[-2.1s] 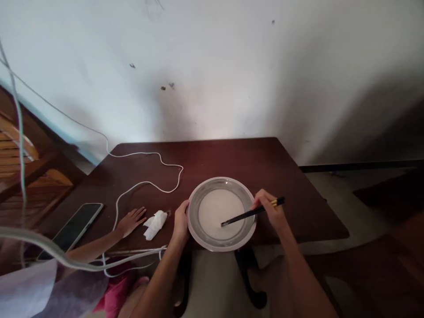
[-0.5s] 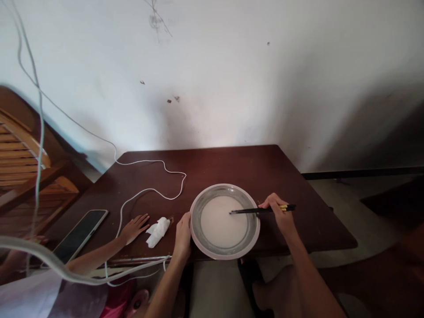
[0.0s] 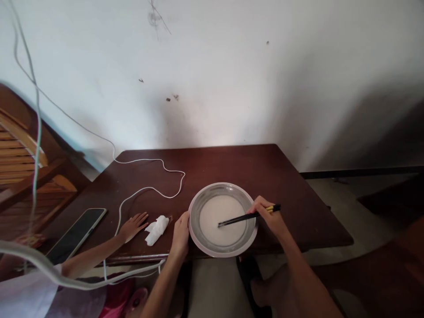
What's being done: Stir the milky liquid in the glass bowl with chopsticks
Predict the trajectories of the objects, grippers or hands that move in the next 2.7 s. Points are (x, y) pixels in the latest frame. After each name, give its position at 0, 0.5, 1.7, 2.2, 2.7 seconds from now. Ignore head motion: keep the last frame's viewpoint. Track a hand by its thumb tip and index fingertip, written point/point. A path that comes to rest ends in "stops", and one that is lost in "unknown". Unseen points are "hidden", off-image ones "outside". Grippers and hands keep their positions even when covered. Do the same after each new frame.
pair of black chopsticks with gold bands: (249, 216) (251, 209) (260, 210) (249, 217) (252, 201)
left hand: (192, 210)/(195, 217) (188, 221)/(190, 225) unknown

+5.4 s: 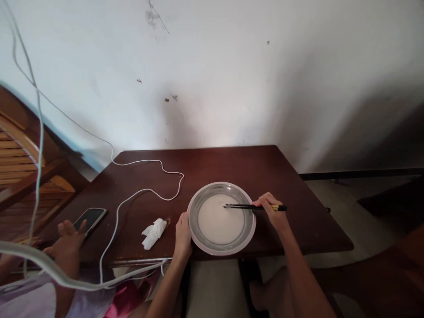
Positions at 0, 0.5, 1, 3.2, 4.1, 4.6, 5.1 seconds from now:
pair of black chopsticks with gold bands: (255, 207) (248, 215) (252, 208) (250, 209) (245, 216) (253, 210) (246, 215)

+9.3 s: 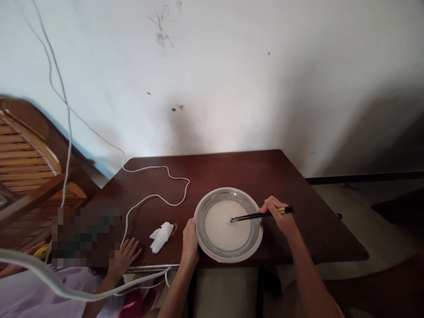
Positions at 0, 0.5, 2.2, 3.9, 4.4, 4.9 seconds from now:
pair of black chopsticks with gold bands: (262, 215) (253, 215) (254, 217) (255, 218) (260, 213) (255, 218)

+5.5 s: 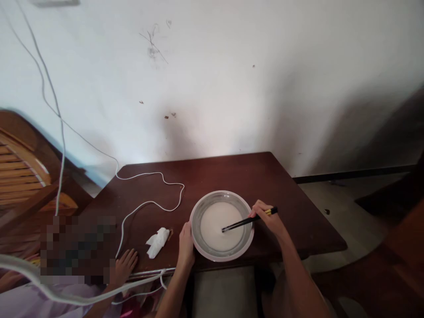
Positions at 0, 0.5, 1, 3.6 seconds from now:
left hand: (193, 221)/(197, 225) (192, 222)/(197, 225) (193, 223)/(197, 226) (227, 310)/(241, 299)

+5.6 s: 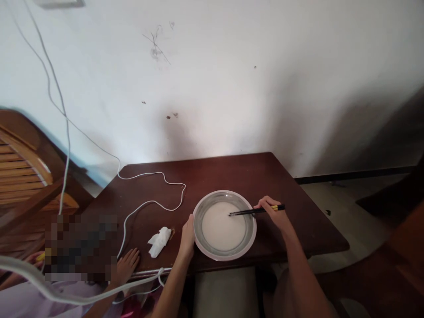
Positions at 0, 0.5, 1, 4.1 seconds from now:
pair of black chopsticks with gold bands: (257, 210) (250, 219) (254, 211) (246, 215)

